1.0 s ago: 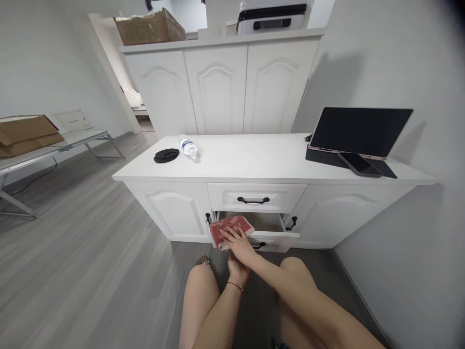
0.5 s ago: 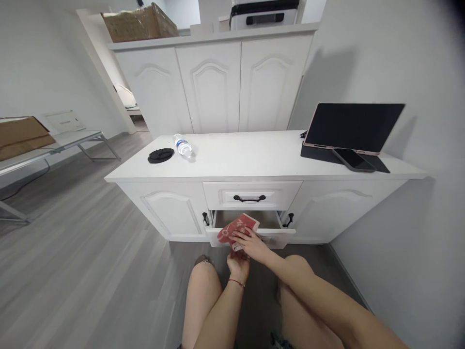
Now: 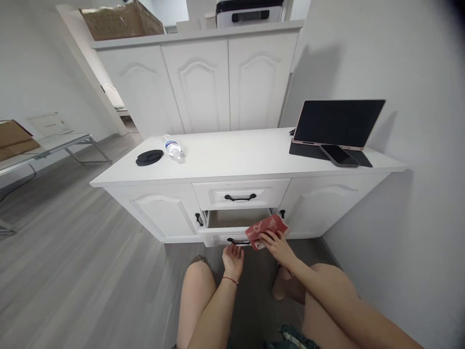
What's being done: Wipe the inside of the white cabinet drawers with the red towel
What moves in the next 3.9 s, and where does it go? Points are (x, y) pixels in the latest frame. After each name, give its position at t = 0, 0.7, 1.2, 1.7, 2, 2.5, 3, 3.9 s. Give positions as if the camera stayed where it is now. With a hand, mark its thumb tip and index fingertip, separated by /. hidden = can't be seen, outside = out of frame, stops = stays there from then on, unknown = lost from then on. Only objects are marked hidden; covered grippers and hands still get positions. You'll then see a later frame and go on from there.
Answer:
red patterned towel: (265, 229) hidden hidden (217, 234) (236, 234) (267, 231) (292, 231) (280, 230)
white drawer with black handle: (240, 236) (240, 236) (240, 236) (240, 236) (240, 236) (244, 232) (246, 226) (243, 211)
left hand: (229, 245)/(232, 243) (230, 246)/(233, 243) (220, 247)/(222, 246) (210, 239)/(208, 239) (216, 244)/(217, 244) (235, 240)/(234, 239) (238, 237)/(235, 235) (237, 219)/(233, 219)

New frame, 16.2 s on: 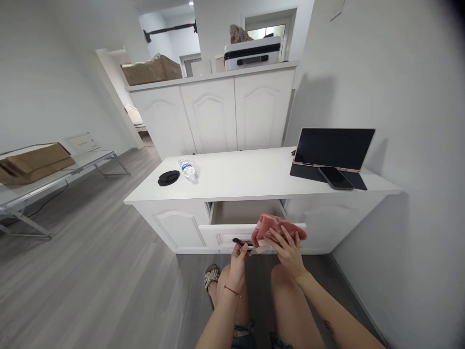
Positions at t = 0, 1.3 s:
red patterned towel: (275, 232) (220, 244)
left hand: (248, 244)/(246, 245) (226, 281)/(226, 281)
right hand: (276, 245)/(264, 237) (229, 246)/(227, 245)

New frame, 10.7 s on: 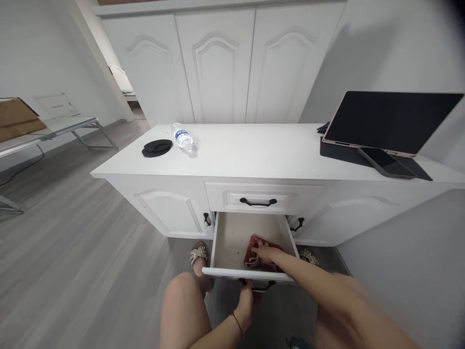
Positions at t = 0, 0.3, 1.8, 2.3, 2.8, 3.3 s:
red patterned towel: (259, 253) (241, 253) (311, 256) (281, 242) (243, 239) (249, 244)
white drawer with black handle: (254, 275) (256, 275) (255, 256) (253, 246) (256, 246) (258, 246)
left hand: (251, 281)/(259, 286) (252, 281)/(259, 284) (255, 264)/(248, 264) (252, 254)/(250, 256) unknown
right hand: (264, 268)/(252, 253) (246, 266)/(233, 258) (313, 258)/(307, 245) (285, 256)/(268, 245) (242, 252)/(230, 245) (249, 256)/(239, 251)

